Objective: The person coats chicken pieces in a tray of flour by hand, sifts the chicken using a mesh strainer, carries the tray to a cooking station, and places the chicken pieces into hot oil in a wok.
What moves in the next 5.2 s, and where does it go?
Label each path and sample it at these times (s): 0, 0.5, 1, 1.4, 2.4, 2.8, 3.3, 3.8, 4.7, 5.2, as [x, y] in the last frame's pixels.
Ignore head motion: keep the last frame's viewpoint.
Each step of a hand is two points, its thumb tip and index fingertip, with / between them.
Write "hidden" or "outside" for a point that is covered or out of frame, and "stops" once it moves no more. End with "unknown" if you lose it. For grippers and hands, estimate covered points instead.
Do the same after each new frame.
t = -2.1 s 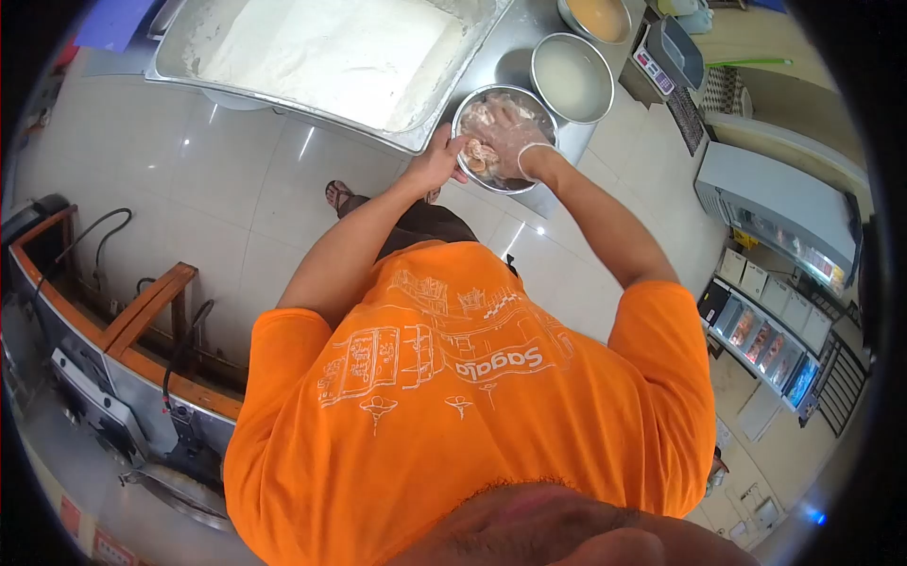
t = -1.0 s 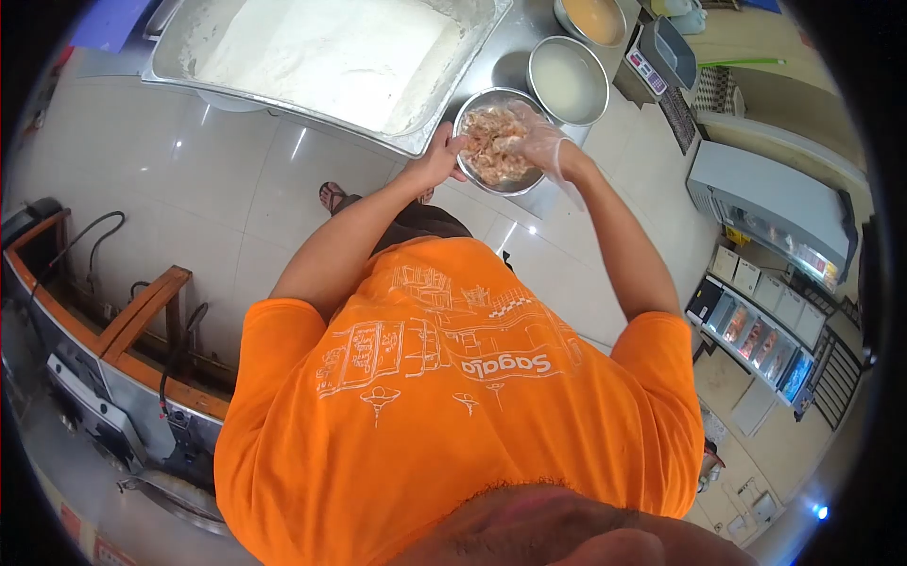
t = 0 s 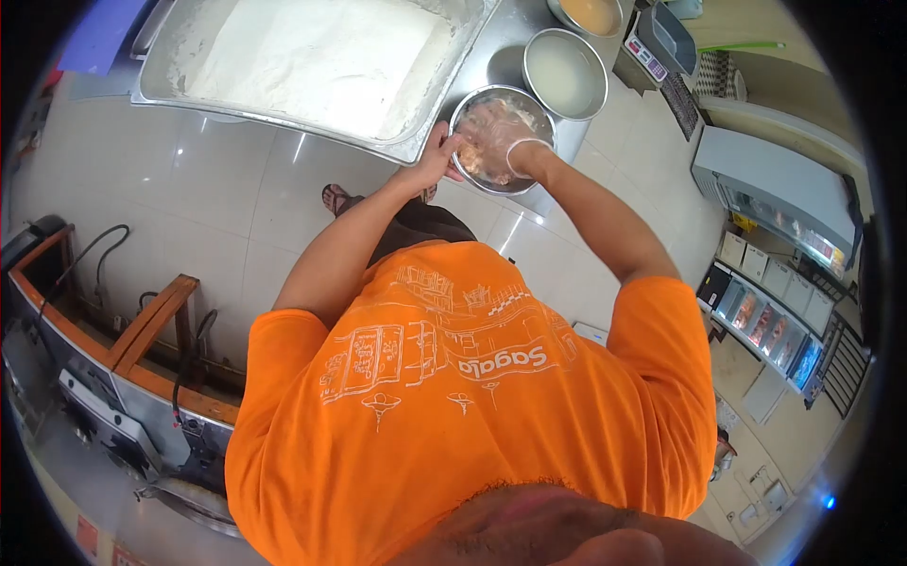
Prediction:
right hand: [489, 159]/[465, 128] [496, 160]/[479, 123] [498, 138]/[507, 113] [494, 146]/[485, 114] [503, 149]/[498, 114] [509, 143]/[504, 114] [502, 142]/[507, 120] [503, 133]/[493, 113] [504, 138]/[497, 103] [501, 125]/[495, 111]

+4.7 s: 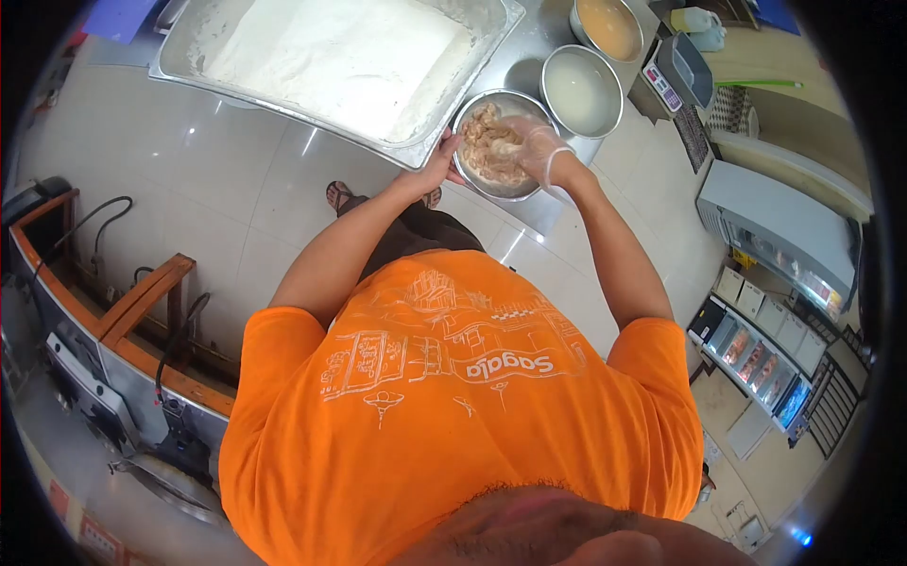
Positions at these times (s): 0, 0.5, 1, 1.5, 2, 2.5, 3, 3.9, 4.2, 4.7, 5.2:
raw chicken pieces: [492, 147] [490, 145] [510, 150] [387, 57] [385, 66] stops
left hand: [460, 134]/[456, 140] [455, 141]/[452, 153] [270, 216]/[273, 226] [193, 189]/[199, 201] [243, 199]/[246, 211] [258, 199]/[262, 210] [239, 193]/[242, 203] [230, 197]/[233, 205] [249, 197]/[252, 204] [243, 196]/[246, 203] [216, 179]/[220, 185]
right hand: [511, 153]/[508, 118] [509, 140]/[505, 126] [558, 140]/[546, 120] [347, 41]/[356, 38] [478, 123]/[490, 81] [476, 141]/[479, 121] [522, 150]/[522, 137] [491, 156]/[506, 122] [491, 150]/[503, 121] [509, 160]/[500, 142] [529, 105]/[520, 91]

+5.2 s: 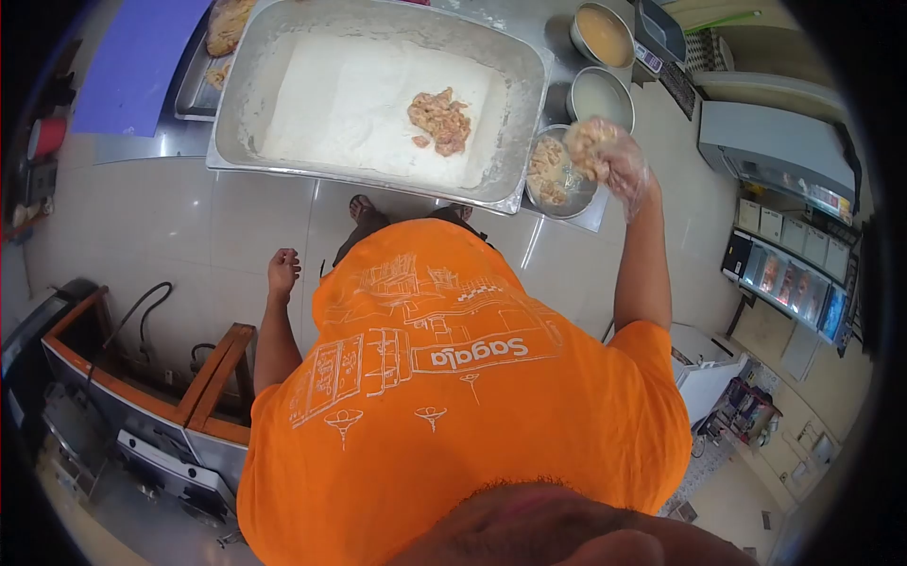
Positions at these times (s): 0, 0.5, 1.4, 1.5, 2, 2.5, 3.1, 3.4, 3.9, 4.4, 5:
left hand: [292, 251]/[297, 255] [286, 267]/[289, 271] [378, 273]/[380, 275] [380, 282]/[382, 283] [358, 261]/[362, 264] [331, 272]/[335, 276] [297, 279]/[301, 282] [313, 270]/[316, 273] [350, 275]/[352, 278] [333, 280]/[336, 283] [267, 117]/[264, 107]
right hand: [591, 151]/[578, 137] [565, 119]/[553, 111] [532, 191]/[530, 173] [526, 184]/[526, 171] [516, 158]/[508, 154] [559, 159]/[553, 151] [465, 105]/[460, 100] [454, 112]/[450, 104] [517, 169]/[514, 159] [553, 162]/[552, 150] [450, 76]/[449, 74]

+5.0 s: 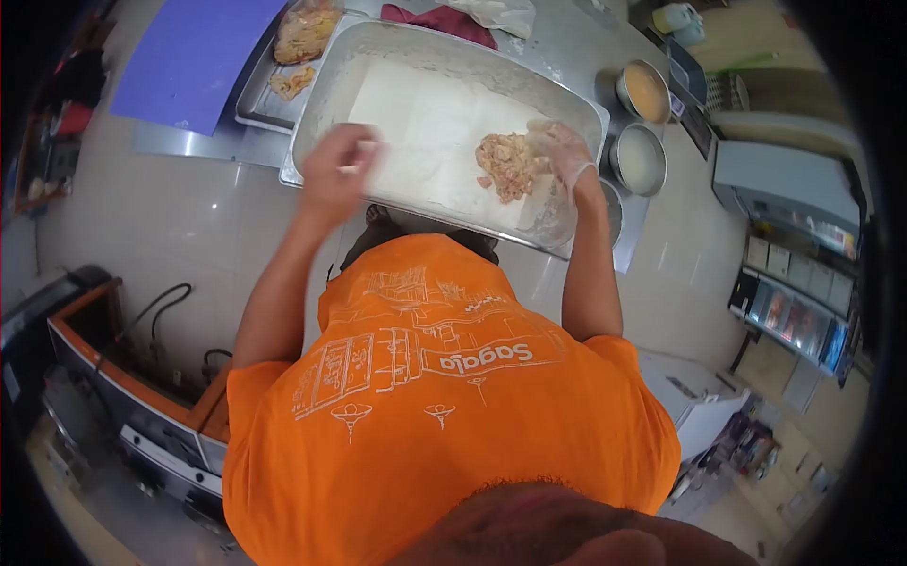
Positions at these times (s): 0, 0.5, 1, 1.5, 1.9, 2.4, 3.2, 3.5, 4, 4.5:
left hand: [375, 146]/[371, 135] [521, 233]/[518, 223] [516, 236]/[515, 224] [468, 205]/[468, 199] [323, 151]/[348, 160] [280, 155]/[316, 158] [225, 144]/[267, 143] [224, 145]/[258, 145] [321, 118]/[297, 95] [318, 118]/[297, 101]
right hand: [531, 131]/[526, 127] [572, 147]/[540, 129] [572, 155]/[564, 126] [613, 147]/[565, 152] [622, 137]/[591, 159] [580, 135]/[582, 151] [560, 145]/[554, 142] [558, 144]/[554, 146] [453, 126]/[460, 102] [436, 155]/[434, 143]

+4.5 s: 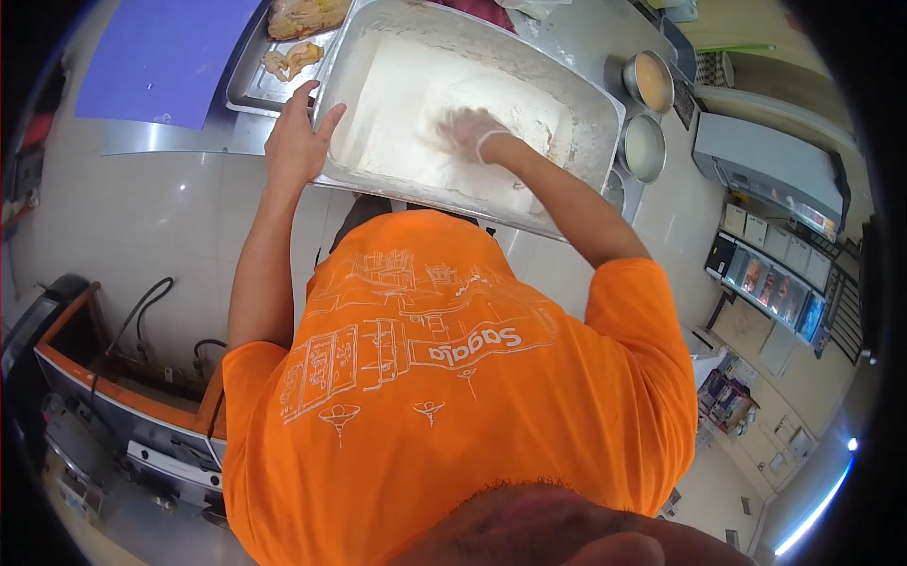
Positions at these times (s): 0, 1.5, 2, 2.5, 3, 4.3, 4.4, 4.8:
raw chicken pieces: [536, 147] [445, 147] [420, 135] [430, 141] [383, 137] [394, 124] [408, 123] [420, 128]
right hand: [454, 141]/[450, 127] [516, 145]/[521, 145] [455, 87]/[466, 79] [467, 127]/[470, 125] [388, 71]/[401, 63] [384, 163]/[383, 122] [418, 146]/[425, 108] [497, 107]/[502, 95]

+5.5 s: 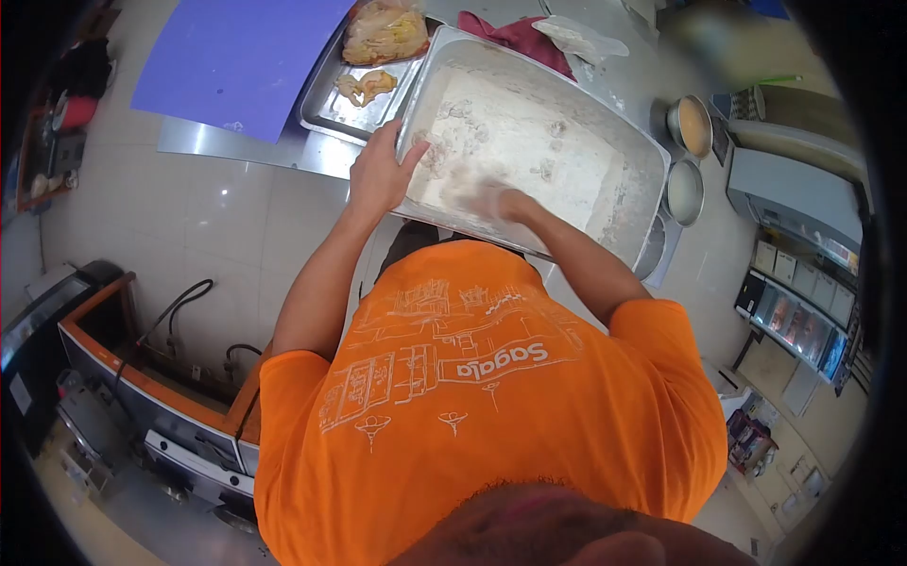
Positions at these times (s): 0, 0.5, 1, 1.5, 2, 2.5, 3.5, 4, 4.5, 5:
right hand: [454, 205]/[457, 196] [518, 119]/[525, 121] [421, 167]/[433, 151] [465, 191]/[460, 172] [459, 146]/[467, 120] [523, 161]/[530, 138] [467, 184]/[459, 153] [436, 163]/[439, 136] [453, 198]/[445, 179] [441, 150]/[443, 118]

